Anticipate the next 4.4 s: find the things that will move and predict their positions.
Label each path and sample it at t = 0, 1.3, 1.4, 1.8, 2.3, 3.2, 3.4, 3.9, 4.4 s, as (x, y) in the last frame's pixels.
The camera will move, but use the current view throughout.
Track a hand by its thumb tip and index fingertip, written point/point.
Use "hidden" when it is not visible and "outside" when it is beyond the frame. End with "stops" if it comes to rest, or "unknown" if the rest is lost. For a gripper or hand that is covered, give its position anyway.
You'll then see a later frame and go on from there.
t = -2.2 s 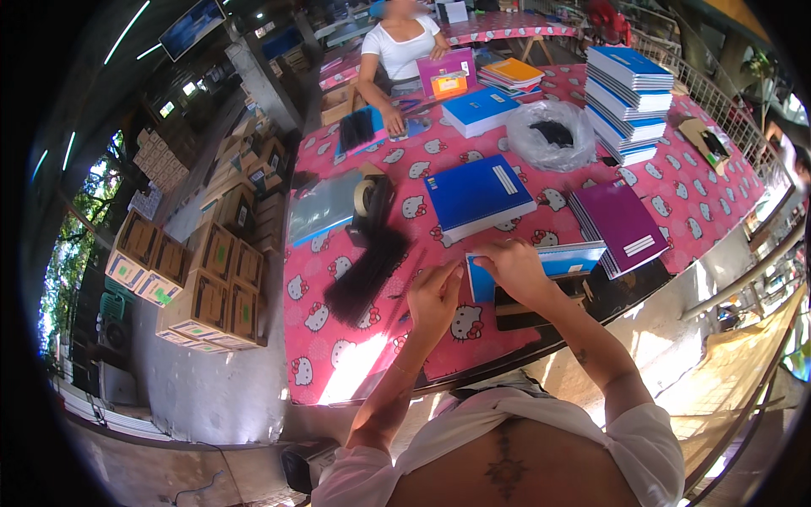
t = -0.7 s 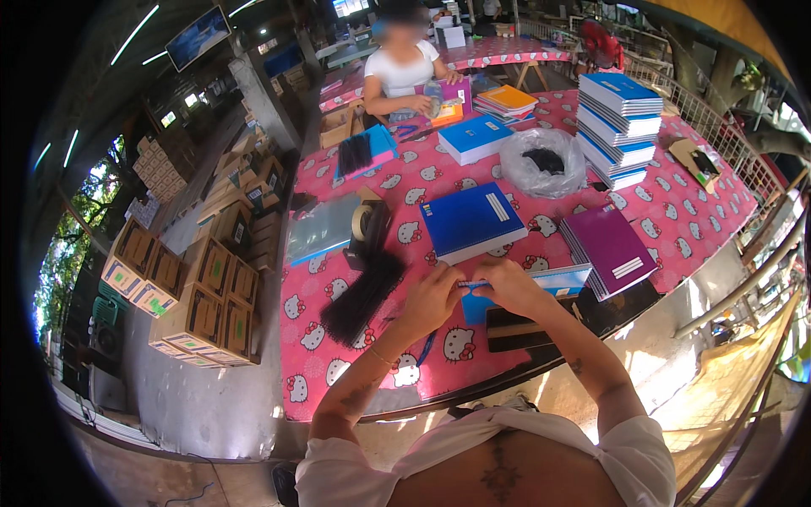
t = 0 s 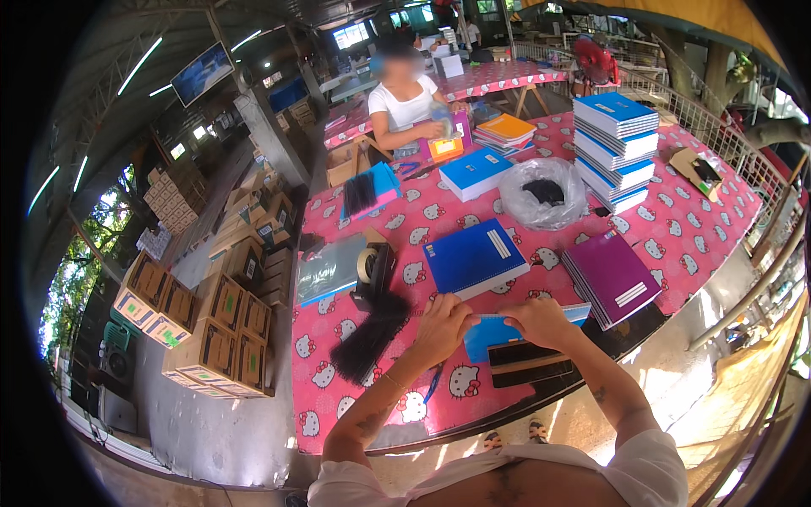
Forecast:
black spiral coil: (444, 322) (462, 319) (468, 319) (488, 328) (497, 313) (503, 320) (515, 309) (514, 310) (515, 316)
left hand: (475, 325)/(467, 311) (501, 326)/(471, 294) (511, 364)/(490, 333) (505, 327)/(493, 303) (522, 348)/(502, 318) (532, 342)/(520, 303) (547, 341)/(534, 301) (555, 339)/(547, 299) (550, 355)/(537, 327)
right hand: (508, 322)/(504, 315) (504, 326)/(503, 316) (503, 323)/(501, 307) (569, 319)/(572, 274) (551, 328)/(541, 315) (550, 332)/(543, 318) (550, 333)/(542, 318) (550, 335)/(542, 319) (553, 336)/(553, 322)

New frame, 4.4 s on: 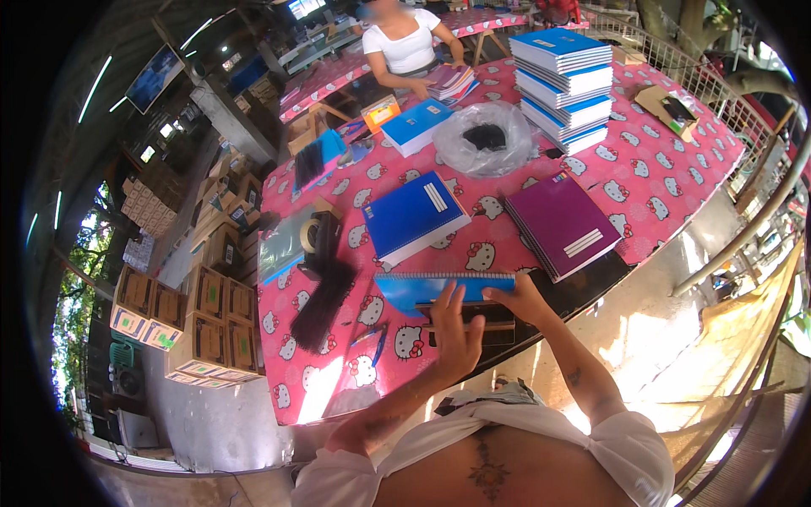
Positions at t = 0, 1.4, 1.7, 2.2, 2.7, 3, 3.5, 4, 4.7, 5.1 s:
light blue notebook: (445, 290) (462, 307) (445, 303) (482, 233) (567, 211) (566, 227) (563, 219) stops
blue-handled pliers: (375, 340) (386, 309) (383, 341) stops
black spiral coil: (445, 275) (461, 291) (445, 286) (485, 191) (525, 237) (526, 250) (530, 234) stops
left hand: (479, 317)/(459, 288) (387, 308)/(396, 303) (389, 340)/(385, 324) (453, 216)/(452, 194) (551, 177)/(534, 148) (551, 200)/(543, 178) (412, 425)/(452, 420) outside (421, 244)/(416, 232) (421, 236)/(419, 235)
right hand: (488, 294)/(488, 279) (413, 291)/(418, 284) (484, 265)/(492, 245) (604, 204)/(594, 180) (593, 240)/(594, 234) (587, 254)/(597, 253) (669, 423)/(649, 429) outside (465, 311)/(458, 296) (468, 310)/(462, 294)

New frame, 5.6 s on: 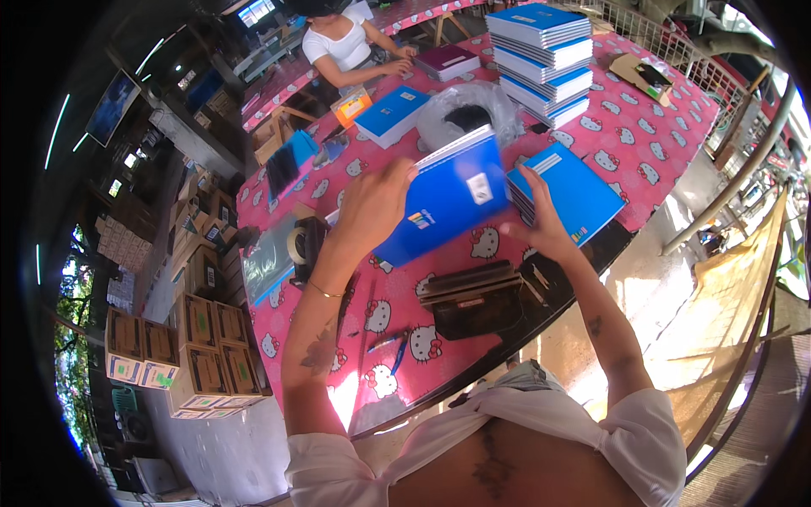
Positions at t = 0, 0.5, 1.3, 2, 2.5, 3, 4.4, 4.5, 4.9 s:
dark blue notebook: (431, 203) (497, 261) (460, 289) (456, 293) (455, 290) (456, 289) (467, 279) (446, 286) (458, 282)
black spiral coil: hidden hidden (351, 302) (362, 324) (366, 312) (370, 308) (394, 288) (390, 294) (399, 291)
left hand: (405, 174)/(400, 173) (492, 246)/(484, 239) (363, 307)/(352, 293) (388, 309)/(384, 300) (390, 302)/(383, 294) (398, 302)/(390, 291) (446, 283)/(406, 249) (460, 341)/(431, 310) (432, 289)/(417, 280)
right hand: (506, 216)/(523, 168) (521, 272)/(521, 259) (495, 284)/(505, 249) (401, 300)/(396, 292) (406, 298)/(405, 291) (428, 289)/(421, 281) (444, 291)/(436, 278) (441, 283)/(434, 270) (470, 276)/(467, 267)

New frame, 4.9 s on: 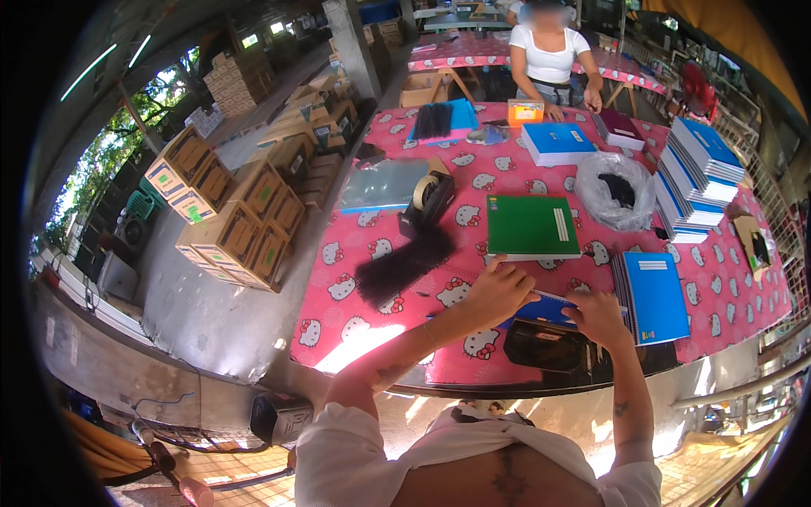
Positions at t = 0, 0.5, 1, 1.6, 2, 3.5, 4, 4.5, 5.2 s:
dark blue notebook: (558, 309) (558, 306) (566, 310) (563, 311) (556, 308) (553, 323) (576, 327) (572, 329) (698, 269)
blue-handled pliers: (450, 327) (450, 327) (450, 327) (450, 327) (450, 327) (450, 327) (456, 328) (504, 320) (444, 332)
black spiral coil: (507, 285) (520, 278) (538, 288) (563, 297) (562, 294) (557, 320) (585, 316) (578, 319) (616, 304)
left hand: (534, 302)/(527, 287) (532, 338)/(526, 298) (549, 296)/(537, 250) (552, 309)/(549, 295) (560, 297)/(556, 252) (527, 333)/(531, 329) (458, 322)/(463, 314) (494, 306)/(511, 312) (483, 284)/(487, 268)
right hand: (566, 311)/(568, 303) (560, 308)/(563, 301) (560, 319)/(562, 303) (579, 325)/(575, 306) (577, 325)/(576, 305) (540, 376)/(555, 359) (533, 300)/(540, 281) (529, 302)/(536, 295) (706, 257)/(705, 245)

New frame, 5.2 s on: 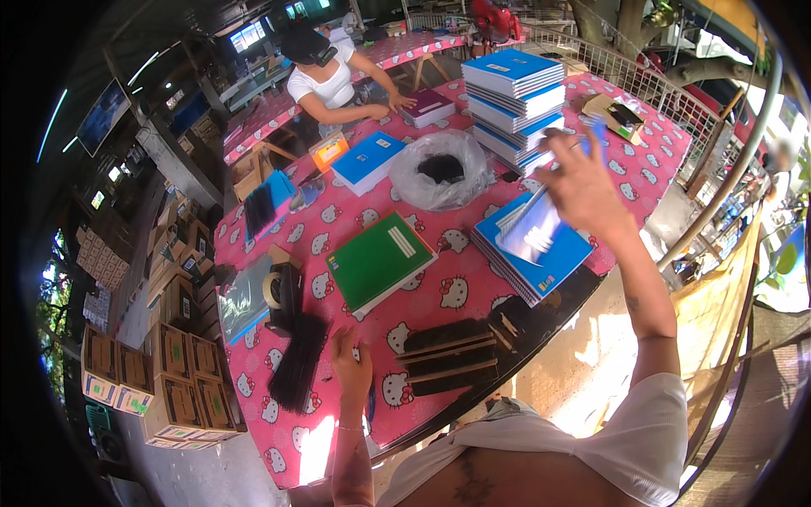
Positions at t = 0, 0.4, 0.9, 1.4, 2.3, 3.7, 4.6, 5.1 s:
dark blue notebook: (551, 203) (535, 247) (528, 238) (532, 245) stops
green notebook: (380, 261) (380, 261) (374, 262) (445, 303) (426, 339) (439, 338) stops
black spiral coil: (489, 286) (503, 269) (500, 261) (502, 262) stops
black spiral coil: hidden hidden hidden hidden hidden (337, 374) (348, 356) (356, 353)
left hand: (362, 344)/(355, 329) (351, 343)/(346, 329) (382, 292)/(380, 280) (426, 284)/(424, 270) (370, 376)/(355, 354) (368, 362)/(363, 352) (369, 353)/(363, 341) (372, 351)/(367, 341)
right hand: (551, 188)/(543, 178) (509, 273)/(501, 273) (496, 271)/(484, 259) (487, 319)/(481, 299) (465, 343)/(473, 319) (386, 349)/(382, 340) stops

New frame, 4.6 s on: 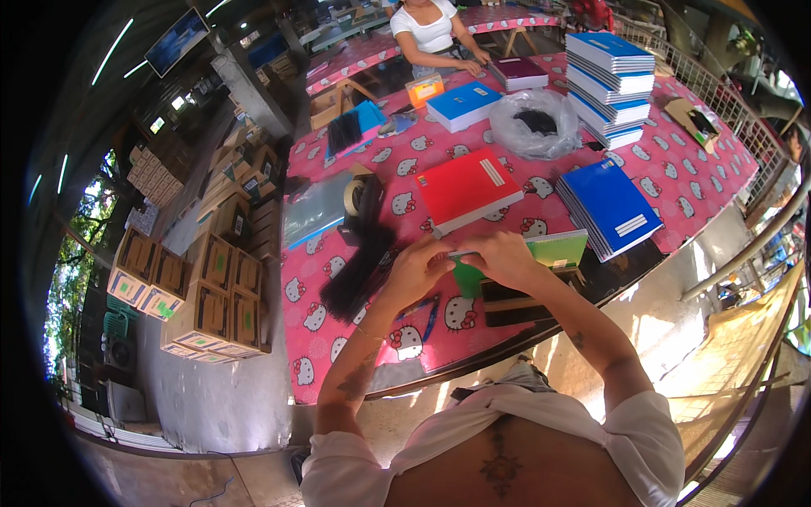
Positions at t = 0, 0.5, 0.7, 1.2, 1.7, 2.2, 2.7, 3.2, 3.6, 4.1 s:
black spiral coil: (428, 260) (439, 257) (430, 252) (436, 252) (434, 253) (442, 255) (465, 249) (474, 245) (474, 255) (494, 249)
left hand: (451, 260)/(447, 248) (456, 258)/(452, 247) (443, 262)/(440, 249) (461, 255)/(454, 246) (480, 272)/(443, 239) (493, 300)/(471, 261) (482, 268)/(470, 242) (502, 259)/(473, 224) (510, 266)/(489, 227) (527, 266)/(521, 243)
right hand: (467, 261)/(466, 251) (471, 263)/(465, 252) (462, 265)/(455, 252) (495, 256)/(492, 248) (494, 252)/(490, 243) (491, 255)/(489, 246) (531, 252)/(526, 241) (531, 253)/(525, 244) (528, 258)/(522, 247) (553, 268)/(543, 251)

